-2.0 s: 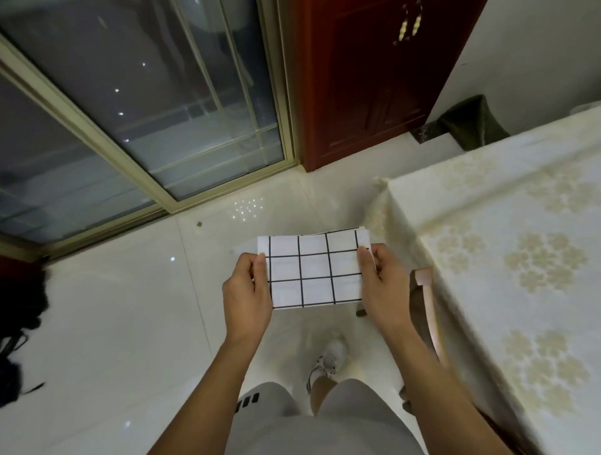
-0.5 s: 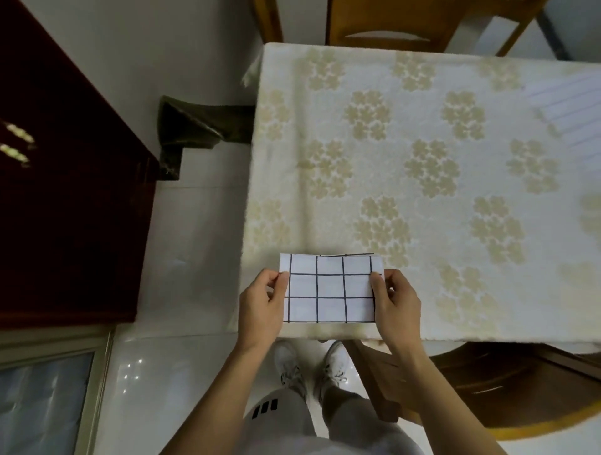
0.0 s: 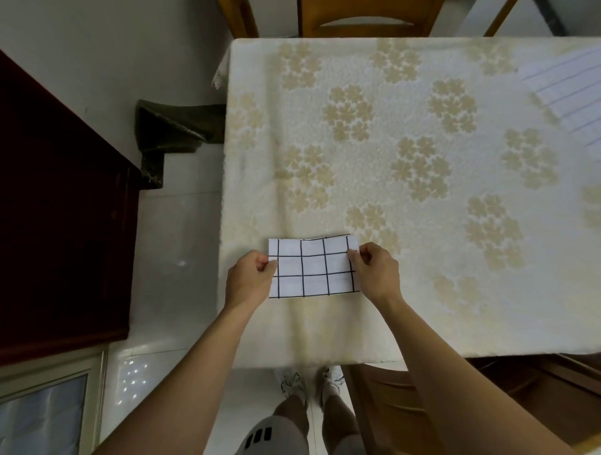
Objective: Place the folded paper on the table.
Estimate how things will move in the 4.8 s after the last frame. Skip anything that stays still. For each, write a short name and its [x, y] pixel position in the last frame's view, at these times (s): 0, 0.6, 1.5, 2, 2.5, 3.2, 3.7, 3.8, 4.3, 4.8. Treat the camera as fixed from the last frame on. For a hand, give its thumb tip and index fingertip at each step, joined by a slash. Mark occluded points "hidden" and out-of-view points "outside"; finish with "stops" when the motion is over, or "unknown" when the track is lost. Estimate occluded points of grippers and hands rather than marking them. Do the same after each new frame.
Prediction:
white black-grid paper: [314, 267] [313, 270] [357, 324] [357, 324] [357, 324] hidden hidden hidden hidden hidden
left hand: [271, 263]/[270, 266] [271, 262]/[261, 268] [374, 229]/[357, 154] outside outside unknown
right hand: [354, 251]/[358, 266] [350, 257]/[364, 263] [420, 222]/[438, 168] outside outside unknown

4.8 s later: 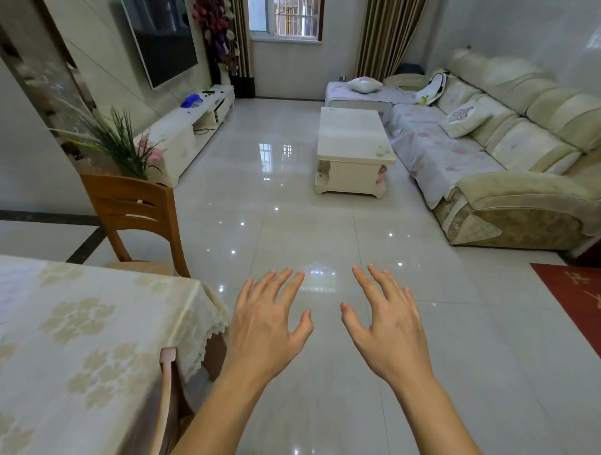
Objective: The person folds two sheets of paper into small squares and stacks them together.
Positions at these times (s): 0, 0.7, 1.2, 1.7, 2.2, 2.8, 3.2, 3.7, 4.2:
left hand: [306, 313]/[297, 275] [331, 199]/[321, 182] [323, 167]/[311, 155] [271, 143]/[259, 132] [230, 128]/[219, 122] [199, 106]/[187, 105] [176, 105]/[163, 105] [116, 105]/[103, 107] [73, 109]/[59, 110]
right hand: [348, 306]/[356, 269] [356, 187]/[357, 173] [341, 158]/[340, 146] [280, 135]/[279, 123] [239, 122]/[236, 116] [206, 98]/[199, 95] [180, 100]/[172, 98] [119, 101]/[111, 100] [74, 102]/[64, 103]

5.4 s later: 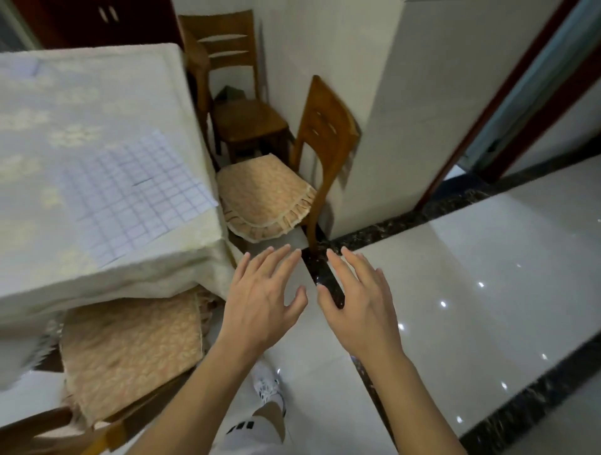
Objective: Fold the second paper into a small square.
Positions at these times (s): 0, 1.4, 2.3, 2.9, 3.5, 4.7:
white black-grid paper: [134, 195] [134, 195] [134, 195] [137, 192] [134, 191] [148, 192]
left hand: [303, 287]/[296, 253] [170, 164]/[158, 158] [149, 245]/[145, 227] [146, 242]/[144, 230] [137, 236]/[139, 227] [107, 194]/[109, 193]
right hand: [322, 286]/[332, 250] [187, 151]/[178, 140] [184, 226]/[168, 215] [182, 220]/[170, 216] [170, 222]/[163, 208] [175, 167]/[169, 165]

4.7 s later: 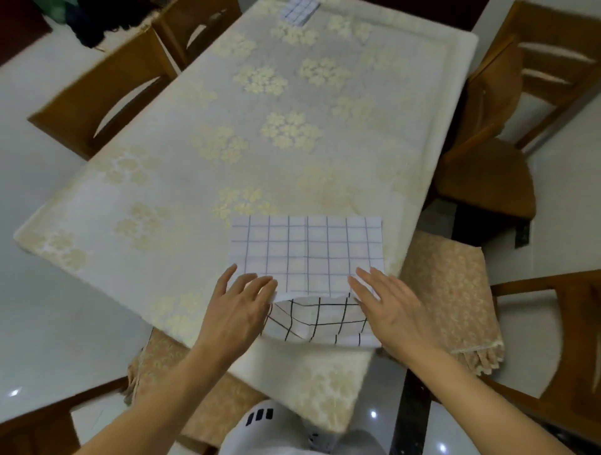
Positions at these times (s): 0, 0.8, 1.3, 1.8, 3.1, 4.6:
white black-grid paper: [310, 281] [311, 271] [306, 269] [305, 266] [308, 270] [315, 265]
left hand: [261, 298]/[266, 287] [271, 225]/[272, 213] [272, 248]/[270, 228] [281, 265]/[277, 239] [281, 244]/[271, 216] [230, 285]/[222, 289]
right hand: [363, 300]/[357, 282] [348, 223]/[353, 210] [336, 238]/[346, 219] [330, 245]/[344, 220] [329, 240]/[345, 215] [232, 264]/[223, 261]

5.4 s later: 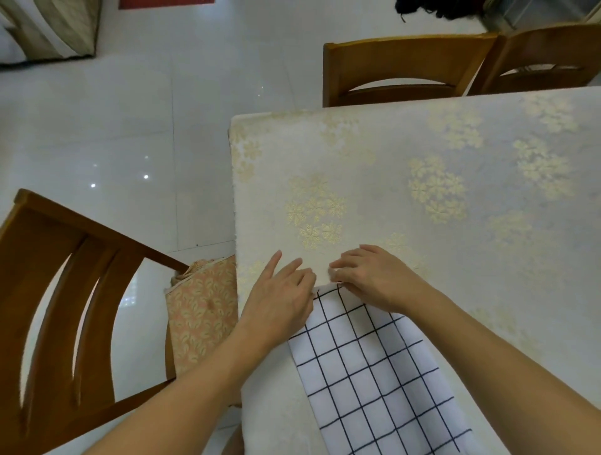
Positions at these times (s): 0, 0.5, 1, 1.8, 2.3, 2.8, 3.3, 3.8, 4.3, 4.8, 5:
white black-grid paper: [376, 375] [369, 351] [359, 339] [353, 347] [350, 346] [352, 348] [357, 346] [368, 348] [359, 347] [361, 344] [367, 345]
left hand: [308, 294]/[305, 282] [295, 286]/[319, 251] [350, 389]/[360, 350] [349, 328]/[343, 287] [354, 342]/[342, 297] [347, 339]/[331, 294] [343, 340]/[329, 294] [339, 335]/[346, 300] [399, 296]/[417, 296] [412, 299]/[429, 292] [416, 317]/[429, 309]
right hand: [342, 283]/[332, 278] [374, 262]/[358, 246] [410, 361]/[391, 335] [366, 313]/[372, 279] [364, 325]/[373, 287] [360, 317]/[375, 277] [365, 328]/[387, 290] [430, 377]/[450, 354] [424, 361]/[437, 352] [425, 345]/[429, 352] [432, 345]/[434, 353]

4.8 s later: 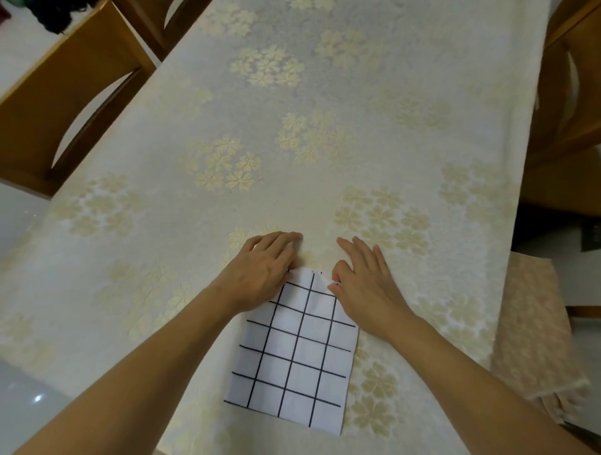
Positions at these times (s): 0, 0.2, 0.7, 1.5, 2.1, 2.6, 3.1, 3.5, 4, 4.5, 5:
white black-grid paper: [298, 347] [299, 345] [308, 333] [344, 327] [342, 320] [339, 320] [336, 323] [341, 322] [340, 322] [341, 319] [374, 353]
left hand: [289, 269]/[295, 246] [304, 280]/[307, 258] [303, 264]/[309, 255] [310, 330]/[325, 300] [320, 346]/[324, 322] [335, 324]/[323, 284] [306, 329]/[288, 287] [269, 322]/[263, 315] [288, 326]/[282, 332] [290, 324]/[285, 330] [290, 339]/[302, 358]
right hand: [334, 284]/[342, 283] [335, 281]/[343, 283] [330, 271]/[325, 266] [375, 321]/[349, 295] [380, 350]/[363, 324] [339, 326]/[345, 280] [364, 324]/[382, 278] [401, 307]/[408, 293] [380, 303]/[392, 313] [381, 302]/[393, 317] [436, 328]/[428, 338]

